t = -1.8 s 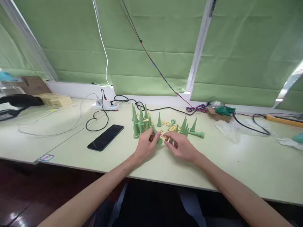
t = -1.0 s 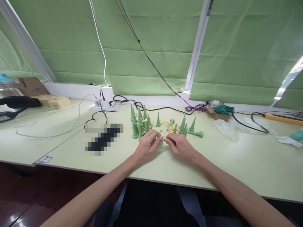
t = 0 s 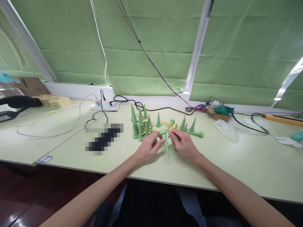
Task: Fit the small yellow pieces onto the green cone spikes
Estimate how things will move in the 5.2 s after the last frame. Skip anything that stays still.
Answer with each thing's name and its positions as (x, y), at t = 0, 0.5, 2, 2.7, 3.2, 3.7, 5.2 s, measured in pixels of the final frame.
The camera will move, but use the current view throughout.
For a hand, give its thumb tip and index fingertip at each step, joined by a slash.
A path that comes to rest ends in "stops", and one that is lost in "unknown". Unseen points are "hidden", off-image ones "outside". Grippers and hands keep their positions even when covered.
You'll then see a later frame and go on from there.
green cone spike: (165, 141) (164, 136) (164, 135) (164, 139) (165, 143) (163, 136) (164, 137)
left hand: (164, 139)/(159, 144) (163, 139)/(165, 134) (165, 142)/(163, 138) (162, 135)/(163, 149) (165, 141)/(161, 140) (164, 140)/(161, 134) (160, 133)/(161, 150)

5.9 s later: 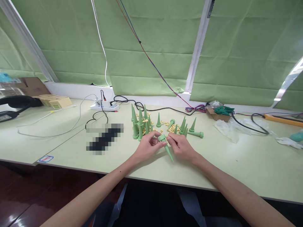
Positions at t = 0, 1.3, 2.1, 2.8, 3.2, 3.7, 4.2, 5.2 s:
green cone spike: (165, 144) (164, 140) (163, 137) (162, 140) (162, 140) (161, 141) (161, 142) (159, 136)
left hand: (166, 142)/(161, 138) (164, 140)/(161, 148) (164, 140)/(161, 144) (163, 136)/(161, 145) (163, 136)/(162, 145) (163, 137)/(160, 145) (163, 137)/(160, 146) (161, 139)/(158, 142)
right hand: (168, 138)/(174, 145) (168, 137)/(173, 144) (166, 137)/(173, 144) (161, 145)/(170, 149) (161, 145)/(168, 149) (162, 146)/(166, 150) (161, 147)/(165, 150) (168, 138)/(164, 137)

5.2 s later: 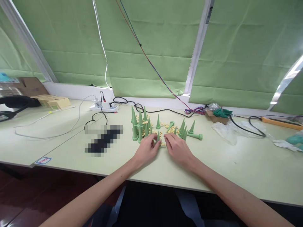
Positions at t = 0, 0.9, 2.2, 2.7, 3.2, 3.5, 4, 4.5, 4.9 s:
small yellow piece: (163, 146) hidden (163, 146) (164, 145) (160, 135) (161, 135) hidden hidden hidden
left hand: (161, 141)/(158, 144) (166, 157)/(162, 163) (160, 141)/(156, 131) (164, 145)/(159, 148) (160, 139)/(158, 140) (161, 140)/(159, 140) (163, 142)/(162, 141) stops
right hand: (167, 140)/(164, 139) (166, 137)/(163, 140) (168, 138)/(165, 138) (169, 137)/(167, 139) (169, 137)/(167, 138) (169, 136)/(166, 138) (166, 139)/(166, 143) (167, 136)/(168, 142) (166, 137)/(171, 146)

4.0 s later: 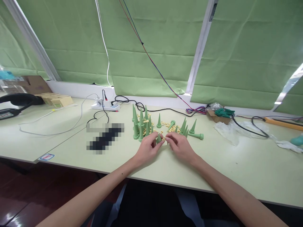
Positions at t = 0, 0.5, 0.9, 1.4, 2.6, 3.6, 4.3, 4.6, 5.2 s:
right hand: (167, 138)/(166, 142) (168, 135)/(168, 141) (167, 136)/(171, 145) (167, 137)/(172, 146) (166, 138)/(168, 145) (166, 139)/(166, 143) (167, 137)/(169, 144) (167, 138)/(169, 145) (169, 135)/(171, 141)

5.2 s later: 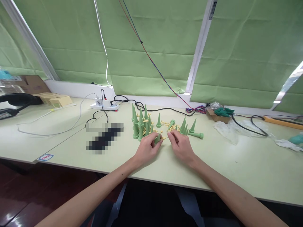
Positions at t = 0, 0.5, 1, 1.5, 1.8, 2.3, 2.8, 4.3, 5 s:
green cone spike: (158, 138) (157, 142) (163, 127) (160, 108) (159, 113) stops
green cone spike: (176, 130) (176, 130) (176, 130) (176, 130) (176, 130) (176, 130) (176, 130) (159, 138) (156, 136)
small yellow piece: (163, 138) hidden hidden hidden hidden hidden (162, 115) stops
left hand: (162, 140)/(160, 142) (160, 143)/(163, 143) (160, 141)/(158, 139) (164, 149)/(166, 151) (165, 149)/(166, 152) (165, 150)/(166, 153) (165, 150)/(166, 153) (161, 143)/(158, 145) (161, 139)/(157, 139)
right hand: (169, 134)/(171, 140) (160, 141)/(158, 138) (164, 120)/(163, 123) (161, 99)/(159, 102) (160, 104)/(160, 106) (158, 105)/(158, 107) (164, 102)/(165, 106) (159, 130)/(161, 134) (173, 131)/(169, 134)

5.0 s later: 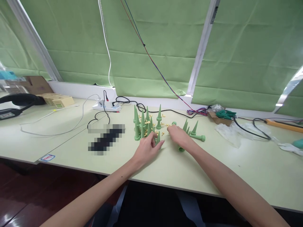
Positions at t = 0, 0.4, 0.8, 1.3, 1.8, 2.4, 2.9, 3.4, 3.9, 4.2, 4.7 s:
left hand: (163, 141)/(158, 141) (165, 146)/(159, 151) (166, 149)/(161, 155) (166, 149)/(159, 155) (162, 143)/(157, 151) (162, 141)/(160, 146) (163, 142)/(163, 145) (161, 141)/(164, 139) (161, 143)/(158, 145) (160, 138)/(154, 145) (161, 138)/(155, 145)
right hand: (174, 133)/(170, 136) (173, 135)/(170, 137) (172, 137)/(168, 137) (173, 138)/(168, 137) (170, 138)/(168, 136) (167, 139)/(167, 141) (166, 137)/(168, 138) (166, 138)/(168, 142) (168, 135)/(169, 139) (166, 137)/(167, 142) (165, 139)/(166, 144)

